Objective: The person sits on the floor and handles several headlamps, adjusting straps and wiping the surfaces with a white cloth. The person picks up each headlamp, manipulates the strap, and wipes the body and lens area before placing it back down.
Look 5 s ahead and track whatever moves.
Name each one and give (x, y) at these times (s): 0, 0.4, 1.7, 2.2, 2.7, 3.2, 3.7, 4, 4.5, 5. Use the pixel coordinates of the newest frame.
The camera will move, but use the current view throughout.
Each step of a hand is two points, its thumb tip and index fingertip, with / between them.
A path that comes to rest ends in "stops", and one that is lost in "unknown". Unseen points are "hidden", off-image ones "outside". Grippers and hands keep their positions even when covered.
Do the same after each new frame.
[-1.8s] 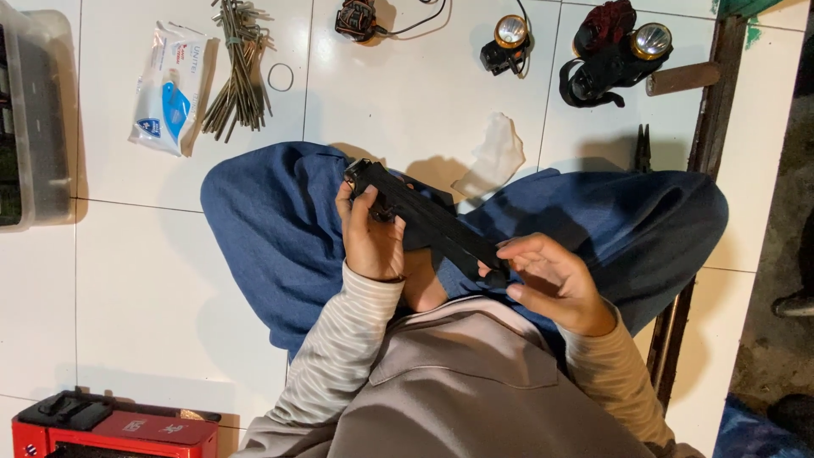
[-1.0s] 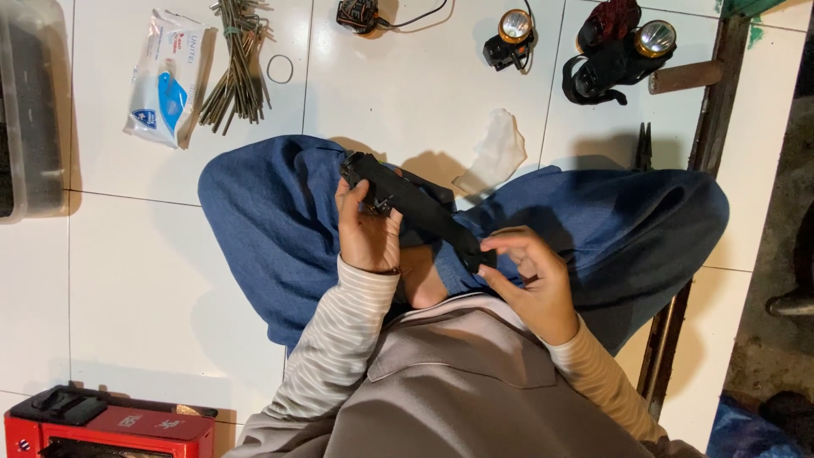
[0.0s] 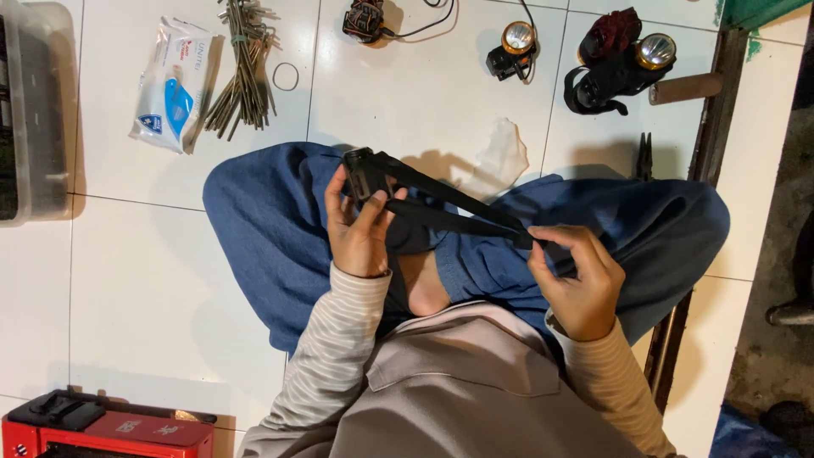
black headlamp with green buttons: (369, 178) (334, 178) (422, 209) (431, 211) (439, 221) (428, 213) (409, 200) (419, 206) (417, 202) (403, 192)
left hand: (381, 195)/(345, 168) (363, 190)/(320, 166) (439, 225)/(414, 183) (447, 229)/(427, 184) (441, 227)/(432, 193) (435, 232)/(417, 186) (424, 227)/(392, 189) (438, 236)/(402, 200) (422, 224)/(396, 192) (424, 207)/(389, 184)
right hand: (538, 239)/(535, 231) (576, 222)/(571, 218) (533, 248)/(545, 252) (527, 248)/(538, 241) (521, 244)/(518, 229) (518, 241)/(515, 226) (468, 267)/(467, 255) (451, 244)/(459, 230) (443, 261)/(450, 255) (424, 286)/(439, 286)

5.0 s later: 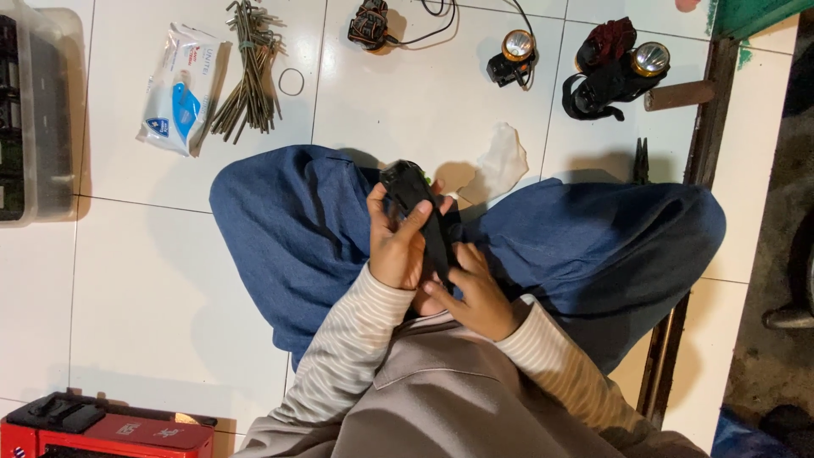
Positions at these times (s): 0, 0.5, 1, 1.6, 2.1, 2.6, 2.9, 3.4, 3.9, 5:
black headlamp with green buttons: (408, 191) (396, 180) (436, 203) (470, 229) (476, 228) (468, 225) (460, 219) (438, 211) (464, 235) (457, 226)
left hand: (429, 205)/(394, 182) (414, 190)/(383, 172) (453, 225)/(429, 184) (467, 251)/(463, 211) (469, 244)/(468, 208) (478, 231)/(458, 212) (472, 229)/(452, 208) (450, 222)/(425, 206) (487, 272)/(474, 229) (481, 259)/(464, 208)
right hand: (428, 284)/(443, 284) (454, 303)/(452, 284) (452, 320)/(465, 299) (489, 211)/(521, 164) (494, 196)/(533, 157) (489, 201)/(525, 163) (506, 194)/(535, 165) (561, 197)/(545, 205) (509, 190)/(505, 224) (449, 309)/(460, 312)

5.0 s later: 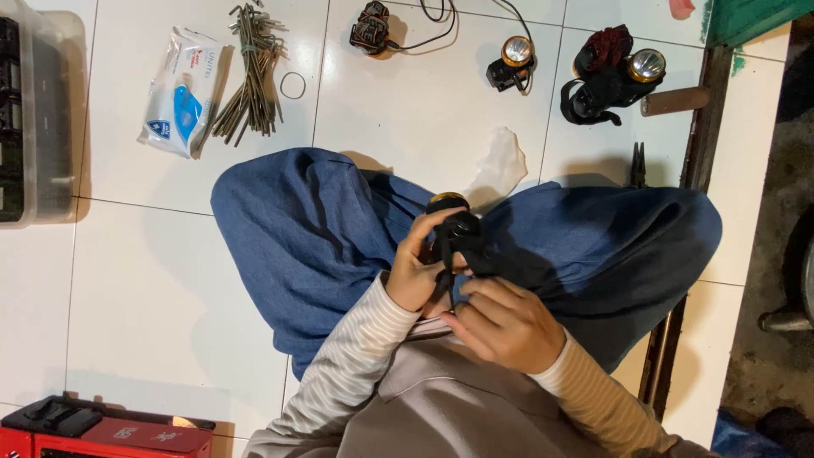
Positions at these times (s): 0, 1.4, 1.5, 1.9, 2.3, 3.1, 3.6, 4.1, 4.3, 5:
black headlamp with green buttons: (455, 229) (461, 239) (468, 244) (472, 246) (446, 235) (453, 285) (468, 343) (458, 234) (456, 199) (445, 195)
left hand: (479, 262)/(462, 212) (473, 262)/(451, 224) (480, 271)/(460, 225) (477, 271)/(464, 227) (458, 249)/(439, 211) (475, 321)/(431, 277) (466, 389)/(471, 354) (476, 281)/(449, 242) (455, 212)/(436, 195) (437, 184)/(432, 176)
right hand: (447, 312)/(459, 314) (520, 266)/(508, 256) (517, 257)/(503, 245) (479, 286)/(491, 220) (460, 313)/(473, 312) (491, 258)/(481, 229) (492, 324)/(458, 304) (490, 216)/(474, 218) (476, 201)/(474, 193) (457, 192)/(463, 170)

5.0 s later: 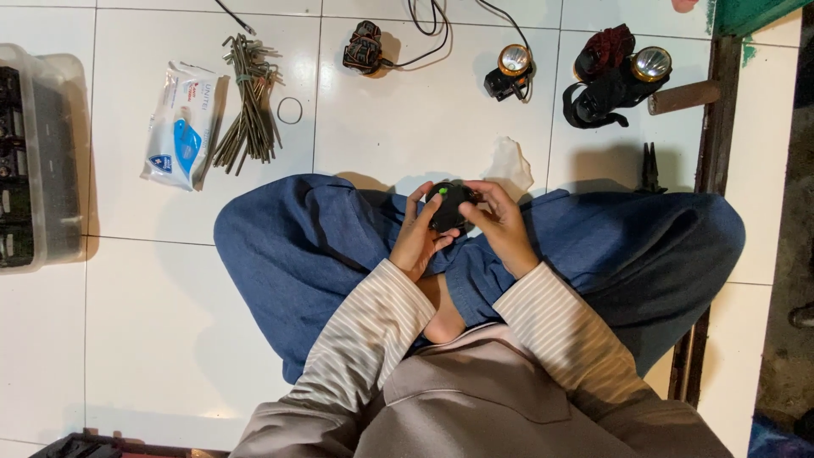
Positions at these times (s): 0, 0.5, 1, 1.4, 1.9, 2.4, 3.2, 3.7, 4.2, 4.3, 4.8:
black headlamp with green buttons: (449, 205) (458, 197) (429, 186) (369, 139) (327, 110) (322, 118) stops
black headlamp with gold rim and yellow label: (599, 97) (599, 97) (599, 97) (599, 97) (599, 97) (599, 97) (608, 89) (608, 93) (444, 202) (438, 199) (448, 197)
left hand: (439, 196)/(434, 187) (455, 199)/(451, 184) (416, 184)/(420, 182) (353, 135)/(354, 141) (310, 107)/(312, 111) (306, 112)/(303, 121) (384, 192)/(384, 191) (392, 165)/(391, 157) (438, 174)/(437, 178) (428, 174)/(428, 179) (433, 176)/(441, 187)
right hand: (460, 203)/(465, 179) (463, 194)/(474, 173) (514, 169)/(506, 162) (516, 176)/(521, 164) (518, 177)/(524, 169) (516, 177)/(522, 169) (587, 105)/(632, 62) (595, 98)/(631, 60) (447, 234)/(464, 179) (452, 224)/(462, 185) (475, 195)/(482, 195)

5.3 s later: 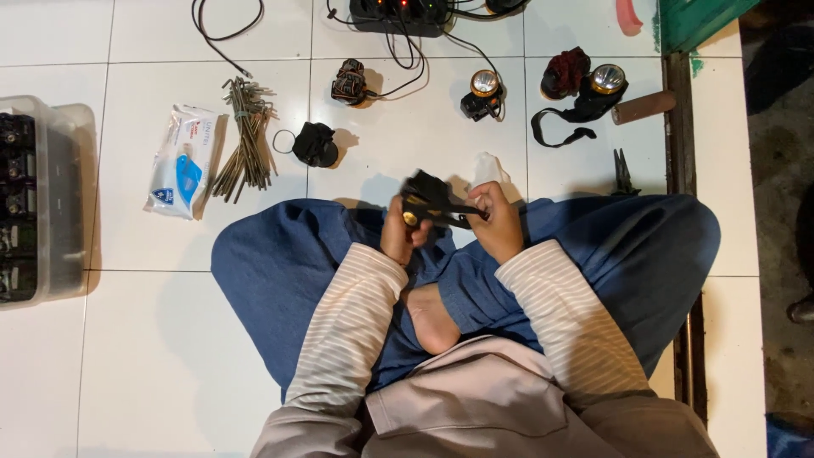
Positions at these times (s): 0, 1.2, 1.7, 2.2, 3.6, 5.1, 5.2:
white wipe cloth: (491, 172) (491, 172) (491, 172) (491, 172) (488, 187) (462, 190) (465, 195)
left hand: (408, 192)/(425, 207) (420, 186)/(425, 208) (425, 192)/(422, 190) (435, 200)/(426, 208) (418, 183)/(407, 198) (422, 187)/(424, 191) (434, 195)/(428, 193)
right hand: (471, 207)/(475, 199) (436, 223)/(446, 189) (438, 223)/(446, 200) (446, 220)/(445, 205) (492, 161)/(500, 160) (481, 193)/(478, 173) (476, 192)/(477, 181)

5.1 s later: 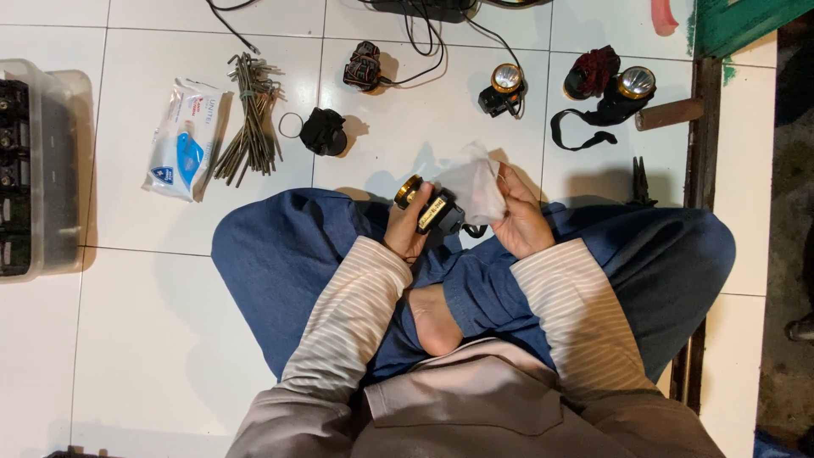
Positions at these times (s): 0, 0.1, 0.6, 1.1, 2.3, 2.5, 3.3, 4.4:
black headlamp with gold rim and yellow label: (427, 205) (432, 206) (414, 202) (410, 200) (409, 199) (404, 196) (398, 190) (425, 200)
white wipe cloth: (474, 188) (478, 194) (509, 178) (440, 217) (437, 219) (435, 223) (433, 221) (469, 207)
left hand: (434, 183)/(434, 186) (445, 192)/(439, 189) (422, 181)/(421, 178) (420, 184)/(409, 180) (418, 181)/(419, 178) (409, 179)/(414, 175) (394, 172)/(402, 173) (433, 183)/(432, 180)
right hand: (493, 191)/(491, 170) (488, 189)/(490, 178) (525, 166)/(502, 159) (446, 228)/(434, 211) (439, 228)/(439, 224) (442, 232)/(440, 233) (446, 232)/(439, 235) (458, 209)/(458, 186)

